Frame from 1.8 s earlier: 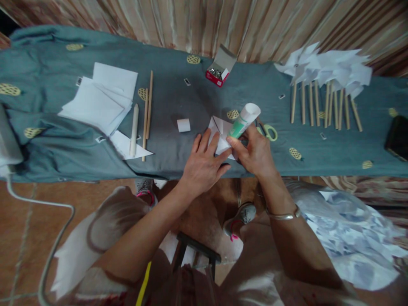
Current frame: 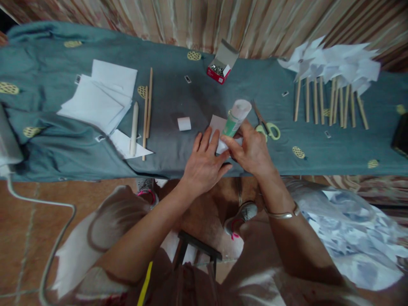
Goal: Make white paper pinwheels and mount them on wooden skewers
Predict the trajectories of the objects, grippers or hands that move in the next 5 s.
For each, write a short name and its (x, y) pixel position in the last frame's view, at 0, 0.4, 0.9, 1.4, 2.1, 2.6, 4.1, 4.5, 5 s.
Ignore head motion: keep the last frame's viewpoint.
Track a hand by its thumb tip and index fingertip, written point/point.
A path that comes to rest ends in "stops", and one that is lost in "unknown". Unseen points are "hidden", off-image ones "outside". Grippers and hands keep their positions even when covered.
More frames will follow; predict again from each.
green and white glue stick: (235, 120) (237, 121) (242, 120) (240, 114) (288, 115) (284, 121) (244, 129) (193, 117) (187, 119)
white glue stick cap: (184, 123) (184, 123) (184, 123) (184, 123) (184, 123) (195, 126) (213, 139) (173, 129) (169, 128)
white paper pinwheel sheet: (222, 135) (222, 135) (223, 135) (222, 136) (230, 136) stops
left hand: (229, 166)/(228, 152) (229, 166)/(228, 153) (229, 166)/(231, 150) (230, 166)/(232, 150) (225, 158)/(229, 136) (198, 132)/(197, 119) (221, 146)/(218, 134) (188, 129)/(183, 122) (228, 158)/(229, 147)
right hand: (221, 136)/(227, 130) (224, 137)/(229, 133) (228, 136)/(232, 131) (225, 130)/(230, 123) (281, 114)/(272, 119) (280, 124)/(266, 122) (236, 133)/(232, 136) (245, 135)/(240, 132) (248, 158)/(236, 145)

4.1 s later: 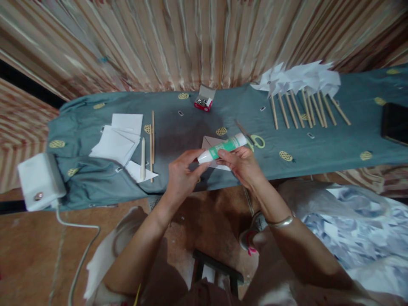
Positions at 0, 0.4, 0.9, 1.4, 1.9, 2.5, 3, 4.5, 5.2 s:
green and white glue stick: (226, 147) (187, 143) (183, 145) stops
white glue stick cap: (203, 158) (173, 155) stops
white paper pinwheel sheet: (216, 154) (216, 154) (220, 153) (220, 152) (224, 166) (224, 166) (223, 166) (223, 165) (216, 164)
left hand: (210, 163)/(207, 153) (184, 153)/(180, 148) (220, 171)/(220, 162) (222, 167)/(222, 164) (222, 181)/(224, 181) (222, 179)/(225, 177) (223, 178)/(225, 177) (222, 178)/(225, 178) (216, 176)/(217, 171)
right hand: (216, 153)/(217, 154) (229, 151)/(226, 148) (238, 168)/(227, 159) (238, 171)/(228, 160) (229, 178)/(228, 179) (228, 174)/(228, 176) (229, 174)/(229, 177) (231, 179)/(220, 171) (233, 176)/(224, 165)

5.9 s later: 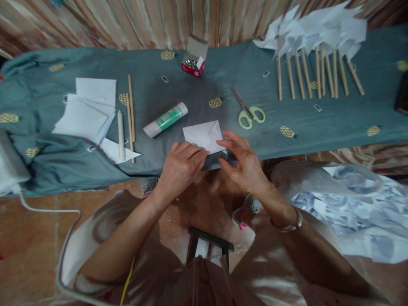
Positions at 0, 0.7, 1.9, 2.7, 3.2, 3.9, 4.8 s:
left hand: (206, 158)/(208, 155) (208, 163)/(212, 157) (209, 162)/(214, 159) (208, 162)/(213, 159) (207, 162)/(211, 159) (199, 152)/(202, 149) (201, 162)/(205, 159)
right hand: (222, 159)/(216, 145) (216, 151)/(214, 152) (211, 149)/(212, 150) (218, 155)/(204, 150) (223, 154)/(208, 144) (227, 149)/(216, 138) (223, 160)/(216, 151)

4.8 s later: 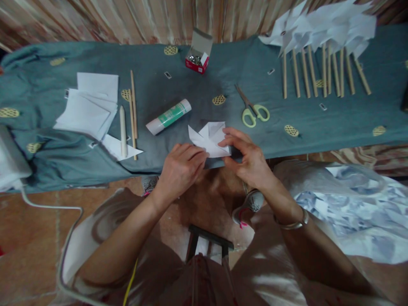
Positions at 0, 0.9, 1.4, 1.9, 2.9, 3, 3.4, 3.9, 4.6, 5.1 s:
left hand: (205, 160)/(208, 157) (211, 164)/(215, 158) (211, 162)/(215, 158) (212, 162)/(215, 158) (212, 162)/(214, 159) (211, 162)/(214, 158) (211, 162)/(213, 158) (205, 157)/(209, 153) (204, 155)/(206, 149) (209, 159)/(211, 155)
right hand: (226, 158)/(219, 148) (215, 151)/(215, 151) (218, 150)/(216, 152) (217, 150)/(217, 152) (218, 152)/(207, 149) (218, 154)/(207, 150) (217, 153)/(207, 149) (232, 149)/(217, 139) (230, 149)/(219, 141) (231, 151)/(220, 145)

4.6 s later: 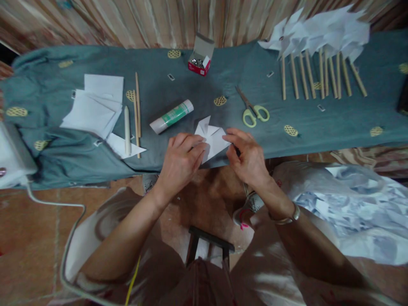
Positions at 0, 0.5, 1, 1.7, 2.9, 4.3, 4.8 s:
left hand: (206, 153)/(208, 147) (210, 157)/(212, 154) (204, 158)/(207, 156) (205, 159)/(210, 158) (213, 163)/(214, 157) stops
right hand: (231, 148)/(221, 140) (232, 149)/(221, 143) (228, 155)/(220, 143) (226, 155)/(222, 154) (218, 148)/(215, 150) (215, 149)/(212, 148) (216, 149)/(208, 146)

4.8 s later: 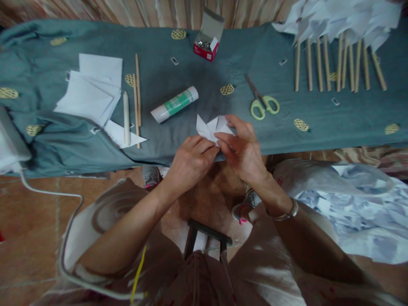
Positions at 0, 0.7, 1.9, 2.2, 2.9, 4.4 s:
white paper pinwheel sheet: (214, 133) (214, 133) (211, 133) (211, 133) (213, 132) (209, 121)
left hand: (216, 154)/(218, 152) (217, 154)/(216, 153) (200, 152)/(202, 149) (201, 149)/(203, 147) (201, 141)/(203, 133) (210, 128)/(202, 115)
right hand: (221, 141)/(212, 138) (221, 147)/(212, 142) (215, 153)/(209, 137) (216, 152)/(209, 139) (222, 145)/(211, 134) (221, 143)/(215, 128)

